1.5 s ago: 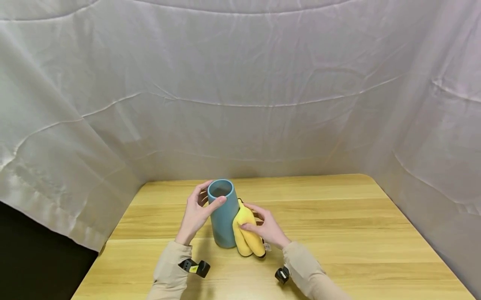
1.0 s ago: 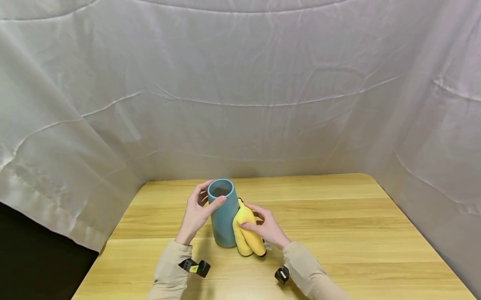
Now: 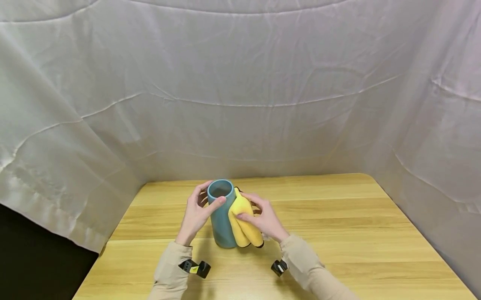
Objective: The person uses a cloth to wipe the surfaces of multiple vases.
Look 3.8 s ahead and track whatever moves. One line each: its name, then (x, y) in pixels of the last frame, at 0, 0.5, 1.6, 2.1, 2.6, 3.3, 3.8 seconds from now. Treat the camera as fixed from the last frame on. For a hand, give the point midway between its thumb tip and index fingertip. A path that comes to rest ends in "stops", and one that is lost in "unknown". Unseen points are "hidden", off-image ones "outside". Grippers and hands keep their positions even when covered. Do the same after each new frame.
yellow cleaning cloth: (244, 220) (247, 231) (243, 213) (244, 221) (247, 232) (247, 228) hidden
right hand: (239, 204) (242, 215) (237, 196) (238, 205) (242, 216) (241, 211) unknown

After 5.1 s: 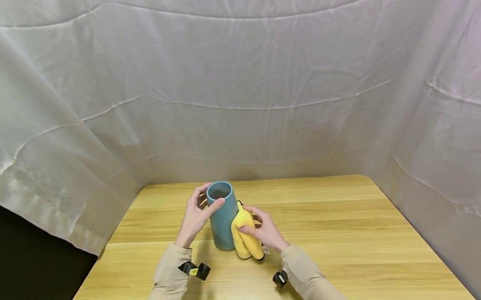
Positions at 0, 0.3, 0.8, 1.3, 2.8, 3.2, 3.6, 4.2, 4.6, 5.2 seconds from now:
yellow cleaning cloth: (246, 233) (244, 227) (241, 215) (243, 224) (242, 220) (245, 232) (246, 232) (242, 216) (242, 218) (245, 232)
right hand: (241, 216) (239, 209) (234, 197) (238, 208) (237, 204) (240, 216) (240, 215) (235, 200) (236, 203) (240, 216)

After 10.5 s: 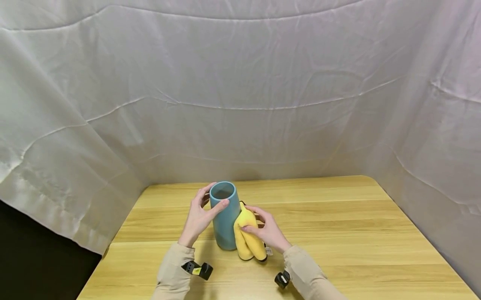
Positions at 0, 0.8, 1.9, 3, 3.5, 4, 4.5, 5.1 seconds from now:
yellow cleaning cloth: (249, 233) (246, 220) (249, 233) (246, 218) (247, 227) (248, 234) (247, 230) (245, 217)
right hand: (244, 216) (240, 203) (243, 217) (240, 201) (242, 210) (244, 217) (243, 212) (239, 200)

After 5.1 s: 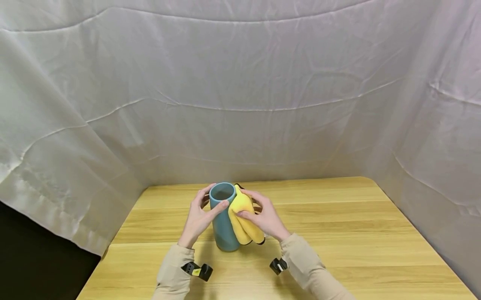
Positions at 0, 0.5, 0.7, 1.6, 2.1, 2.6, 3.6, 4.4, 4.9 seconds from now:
yellow cleaning cloth: (244, 217) (248, 233) (248, 233) (248, 231) (244, 216) (246, 228) (247, 234) stops
right hand: (239, 201) (243, 216) (243, 217) (242, 213) (238, 199) (241, 212) (242, 217) stops

